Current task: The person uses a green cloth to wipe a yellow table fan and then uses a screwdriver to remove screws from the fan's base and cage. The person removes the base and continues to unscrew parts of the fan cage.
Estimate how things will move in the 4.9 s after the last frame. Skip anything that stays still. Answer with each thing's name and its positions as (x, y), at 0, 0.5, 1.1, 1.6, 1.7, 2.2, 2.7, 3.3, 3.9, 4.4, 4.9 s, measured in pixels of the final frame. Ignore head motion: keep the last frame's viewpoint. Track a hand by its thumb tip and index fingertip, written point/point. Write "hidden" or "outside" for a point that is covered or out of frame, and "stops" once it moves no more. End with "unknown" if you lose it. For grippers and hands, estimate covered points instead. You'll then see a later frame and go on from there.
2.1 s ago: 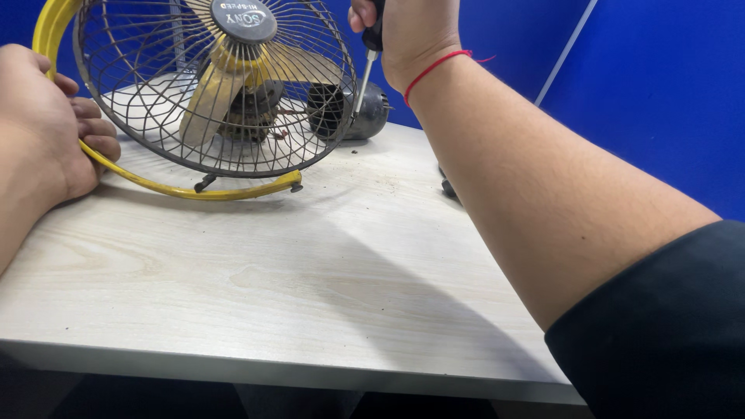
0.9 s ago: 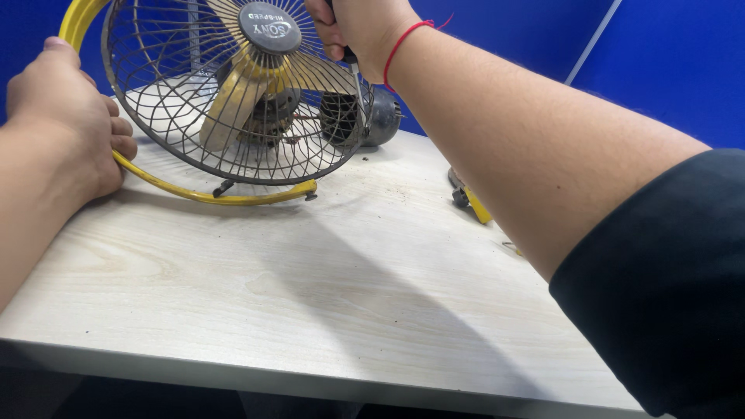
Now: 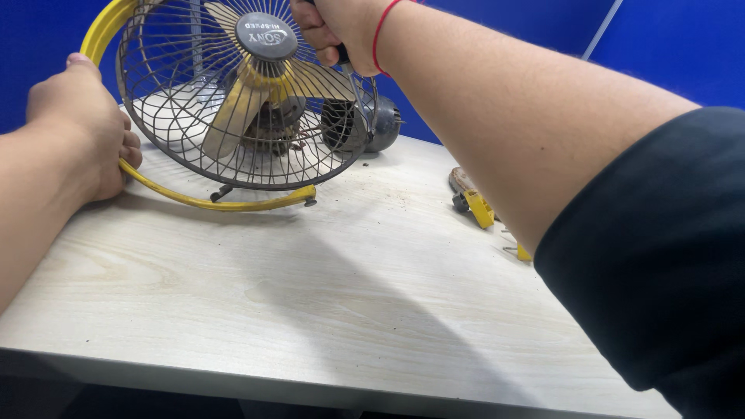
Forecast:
yellow table fan with wire cage: (241, 93) (247, 97) (247, 92) (243, 89) (266, 86) (266, 86) (263, 86) (247, 56) (226, 42) (247, 69) (232, 56)
black-handled screwdriver: (341, 52) (349, 63) (440, 75) (494, 122) (490, 113) (447, 151) (398, 151) (362, 100) (394, 122) (366, 105) (350, 90)
left hand: (68, 54)/(105, 103) (70, 52)/(112, 96) (58, 53)/(103, 101) (104, 45)/(114, 82) (199, 84)/(178, 61) (280, 165)/(290, 209) (285, 180)/(298, 201) (346, 186)/(341, 152) (309, 104)/(306, 54) (296, 34)/outside (295, 13)/outside
right hand: outside/(323, 18) outside/(303, 49) outside/(429, 25) (549, 80)/(534, 104) (542, 95)/(527, 111) (440, 147)/(438, 153) (370, 148)/(372, 149) (327, 94)/(337, 99) (389, 120)/(382, 114) (389, 112)/(361, 82) (367, 91)/(353, 64)

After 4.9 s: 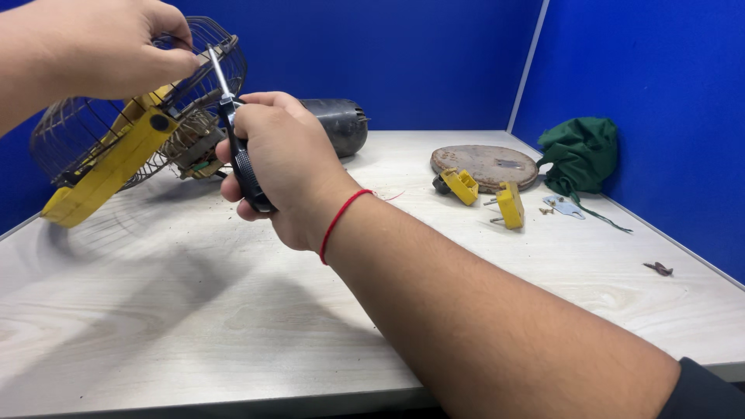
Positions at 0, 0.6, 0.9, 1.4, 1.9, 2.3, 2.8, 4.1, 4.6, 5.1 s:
yellow table fan with wire cage: (140, 116) (148, 132) (144, 137) (158, 144) (157, 146) (159, 153) (179, 152) (184, 140) (194, 141) (197, 142)
black-handled screwdriver: (234, 128) (218, 128) (230, 128) (264, 127) (284, 84) (285, 105) (252, 146) (280, 181) (242, 177) (260, 172)
left hand: (186, 61)/(170, 49) (202, 69)/(191, 54) (223, 93)/(197, 63) (224, 120)/(194, 71) (223, 121)/(193, 73) (227, 127)/(200, 78) (246, 123)/(211, 105) (241, 120)/(190, 100) (258, 117)/(201, 97) (261, 117)/(213, 101)
right hand: (244, 127)/(237, 101) (222, 122)/(217, 116) (238, 118)/(232, 110) (278, 120)/(255, 99) (283, 69)/(274, 90) (292, 88)/(268, 96) (256, 133)/(249, 122) (283, 167)/(269, 160) (241, 158)/(237, 147) (253, 133)/(234, 150)

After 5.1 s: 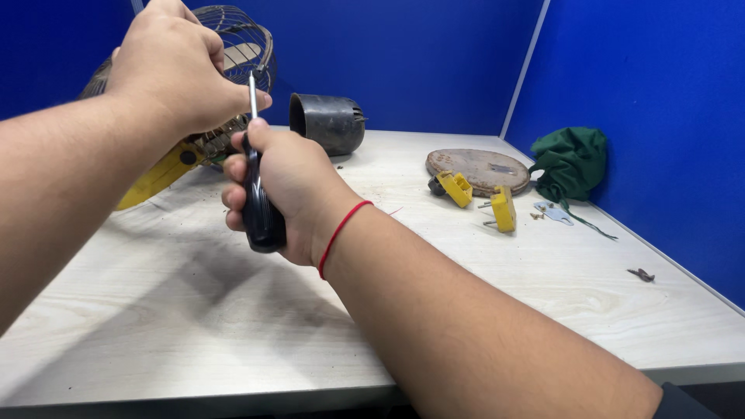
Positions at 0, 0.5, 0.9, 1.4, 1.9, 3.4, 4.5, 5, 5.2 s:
yellow table fan with wire cage: (192, 128) (200, 130) (203, 130) (200, 112) (161, 130) (173, 129) (191, 126) (195, 122) (200, 127)
black-handled screwdriver: (257, 163) (245, 176) (252, 173) (351, 127) (316, 118) (317, 121) (304, 118) (267, 152) (261, 155)
left hand: (260, 107)/(210, 87) (251, 104)/(223, 94) (258, 108)/(218, 95) (228, 148)/(180, 133) (126, 229)/(89, 173) (230, 113)/(189, 40) (273, 88)/(190, 39) (251, 84)/(187, 60) (264, 85)/(193, 58)
right hand: (253, 122)/(232, 139) (242, 146)/(225, 155) (243, 137)/(228, 154) (324, 94)/(330, 106) (275, 78)/(285, 100) (286, 72)/(275, 112) (264, 72)/(273, 114) (247, 88)/(245, 120) (246, 93)/(244, 116)

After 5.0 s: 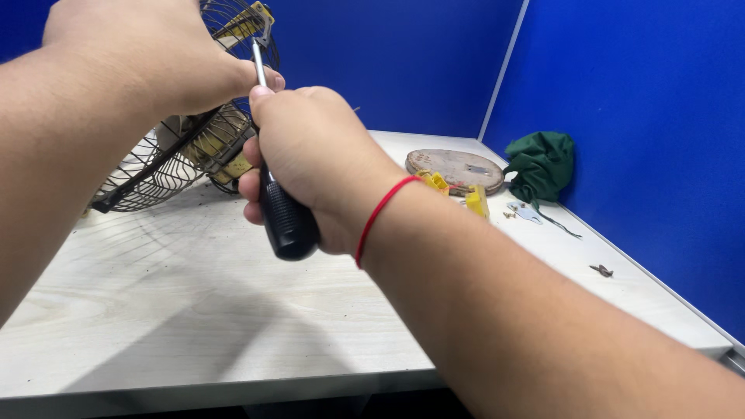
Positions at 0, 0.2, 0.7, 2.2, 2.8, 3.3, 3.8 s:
yellow table fan with wire cage: (192, 122) (197, 127) (193, 134) (198, 143) (198, 138) (187, 133) (174, 118)
black-handled screwdriver: (272, 157) (265, 160) (252, 158) (280, 154) (304, 141) (360, 85) (370, 197)
left hand: (252, 86)/(186, 58) (266, 87)/(192, 56) (272, 90)/(198, 54) (265, 110)/(214, 22) (272, 113)/(200, 40) (255, 109)/(186, 63) (257, 61)/(195, 59)
right hand: (255, 92)/(251, 123) (254, 97)/(248, 118) (254, 101)/(241, 112) (267, 99)/(277, 107) (289, 83)/(276, 88) (316, 53)/(311, 67) (352, 185)/(350, 178)

